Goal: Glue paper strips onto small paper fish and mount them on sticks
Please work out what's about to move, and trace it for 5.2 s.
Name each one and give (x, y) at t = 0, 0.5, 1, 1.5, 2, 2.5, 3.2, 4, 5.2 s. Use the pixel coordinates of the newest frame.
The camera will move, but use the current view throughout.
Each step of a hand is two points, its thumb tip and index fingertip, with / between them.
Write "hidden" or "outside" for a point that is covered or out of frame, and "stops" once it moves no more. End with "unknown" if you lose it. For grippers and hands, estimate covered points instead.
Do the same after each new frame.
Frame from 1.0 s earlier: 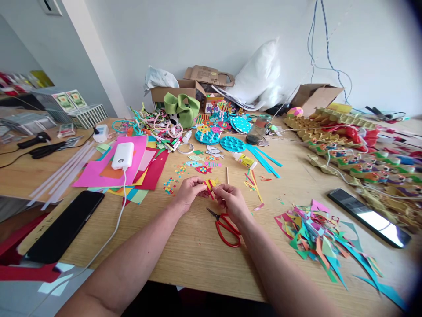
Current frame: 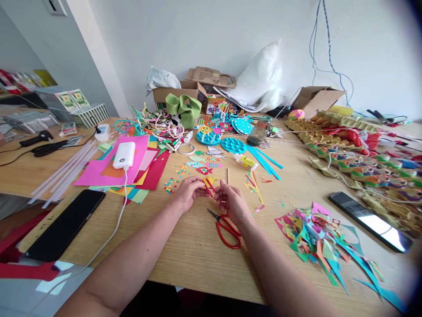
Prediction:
yellow paper fish with red stripes: (208, 186) (206, 182) (203, 177) (201, 174) (196, 170) (198, 170) (199, 171) (200, 172) (197, 170)
red-handled scissors: (226, 227) (226, 227) (226, 227) (221, 223) (198, 200) (198, 199) (199, 199) (200, 199) (209, 228)
left hand: (206, 185)/(205, 183) (204, 183)/(202, 181) (201, 179)/(196, 177) (199, 178)/(195, 176) (193, 173)/(190, 173) (196, 176)/(196, 174) (197, 177)/(197, 174) (197, 177)/(198, 175) (195, 175)/(194, 174)
right hand: (221, 179)/(216, 192) (230, 176)/(229, 190) (233, 200)/(235, 204) (224, 222)/(226, 224) (192, 192)/(193, 203) (194, 192)/(195, 202) (197, 192)/(197, 201) (197, 194)/(197, 202) (198, 201)/(198, 202)

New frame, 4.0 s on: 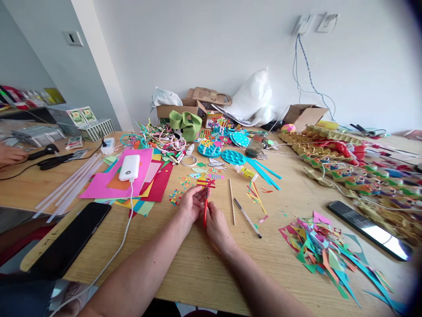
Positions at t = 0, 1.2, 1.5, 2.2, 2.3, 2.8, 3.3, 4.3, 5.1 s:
yellow paper fish with red stripes: (204, 183) (202, 181) (202, 181) (216, 193) (217, 195) (221, 199) (220, 204) (216, 211) (217, 211)
red-handled scissors: (206, 210) (215, 240) stops
short red paper strip: hidden hidden hidden (233, 183) (231, 184) (227, 188) (224, 190) (217, 195) (219, 193)
left hand: (202, 188)/(202, 186) (200, 186)/(199, 185) (200, 187)/(200, 186) (215, 198)/(213, 195) (216, 198)/(214, 197) (220, 201)/(216, 200) (216, 201)/(217, 199) (216, 204)/(218, 205) (218, 205)/(219, 206)
right hand: (202, 205)/(202, 213) (203, 212)/(203, 213) (204, 212)/(204, 216) (239, 184)/(238, 188) (236, 185)/(236, 189) (233, 190)/(234, 193) (230, 191)/(230, 194) (223, 195)/(224, 199) (224, 194)/(225, 197)

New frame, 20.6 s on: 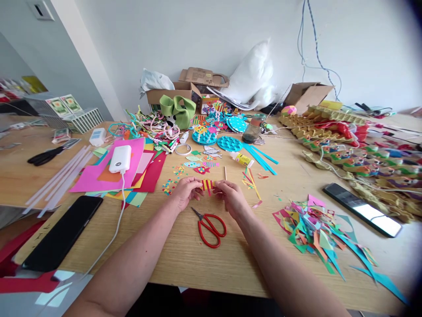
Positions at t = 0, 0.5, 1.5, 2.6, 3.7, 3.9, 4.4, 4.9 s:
left hand: (204, 185)/(202, 183) (206, 185)/(206, 185) (207, 189)/(210, 190) (212, 194)/(212, 190) (213, 194)/(212, 191) (213, 195)/(213, 191) (212, 194)/(213, 191) (209, 189)/(209, 187)
right hand: (215, 182)/(214, 188) (214, 183)/(215, 187) (213, 185)/(211, 186) (213, 186)/(213, 189) (214, 185)/(214, 189) (214, 185)/(214, 188) (215, 185)/(214, 187) (219, 178)/(219, 178)

